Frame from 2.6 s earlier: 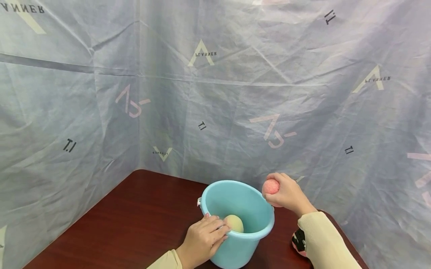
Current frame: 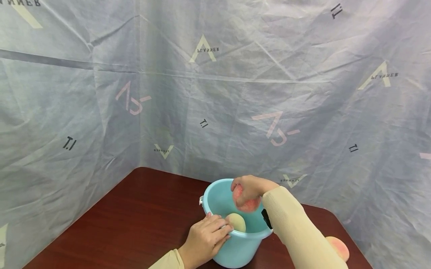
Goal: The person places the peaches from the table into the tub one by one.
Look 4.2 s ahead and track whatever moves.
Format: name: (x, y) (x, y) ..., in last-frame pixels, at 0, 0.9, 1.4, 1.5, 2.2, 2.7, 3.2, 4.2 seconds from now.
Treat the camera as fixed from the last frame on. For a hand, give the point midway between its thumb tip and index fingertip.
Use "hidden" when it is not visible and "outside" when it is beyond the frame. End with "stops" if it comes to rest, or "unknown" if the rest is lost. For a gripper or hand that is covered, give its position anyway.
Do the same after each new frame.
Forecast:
pink-red peach: (246, 198) (242, 207) hidden hidden hidden hidden hidden hidden
right hand: (235, 199) (232, 196) (241, 195) (244, 196) (264, 200) (287, 211) (284, 232) (273, 243)

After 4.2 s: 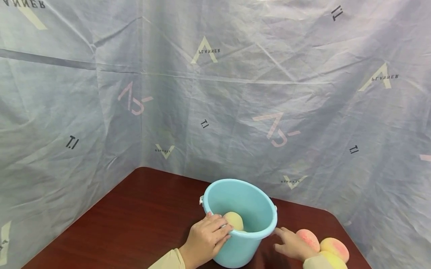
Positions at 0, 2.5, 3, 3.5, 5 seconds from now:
yellow peach with a red blush: (333, 262) hidden hidden (305, 254) (306, 241)

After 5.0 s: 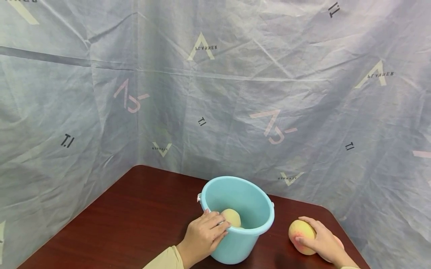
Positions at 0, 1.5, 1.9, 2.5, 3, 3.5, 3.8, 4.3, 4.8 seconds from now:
yellow peach with a red blush: (304, 237) (295, 211) (295, 202) (284, 194) (270, 192) (263, 194) (259, 193) (250, 189) (246, 193)
right hand: (297, 228) (292, 205) (290, 198) (280, 190) (265, 188) (256, 190) (251, 189) (243, 184) (239, 190)

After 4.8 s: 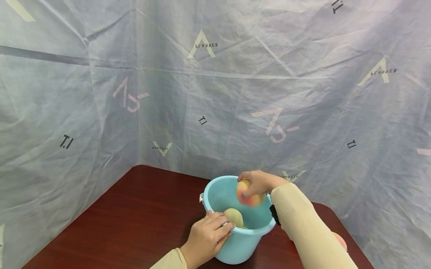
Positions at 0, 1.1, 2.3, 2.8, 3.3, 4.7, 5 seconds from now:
yellow peach with a red blush: (250, 193) (249, 194) (223, 207) stops
right hand: (242, 189) (239, 191) (258, 196) (271, 202) (280, 211) (279, 246) (277, 251)

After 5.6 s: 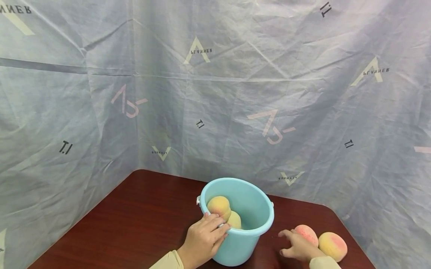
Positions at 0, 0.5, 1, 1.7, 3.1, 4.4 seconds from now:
pink-red peach: (306, 238) (302, 236) (301, 235) (300, 237) (295, 255) (295, 253)
right hand: (281, 245) (292, 233) (299, 235) (297, 241) (292, 259) (294, 256)

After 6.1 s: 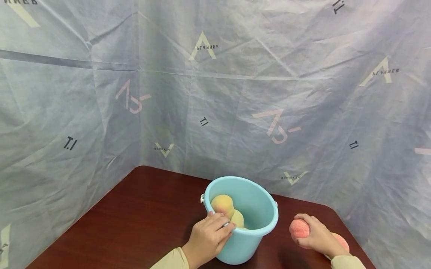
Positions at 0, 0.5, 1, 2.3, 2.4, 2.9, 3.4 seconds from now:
pink-red peach: (300, 231) (300, 223) (302, 214) (300, 205) (298, 203) (282, 197) (266, 194)
right hand: (297, 231) (296, 224) (298, 214) (295, 205) (293, 203) (277, 198) (260, 195)

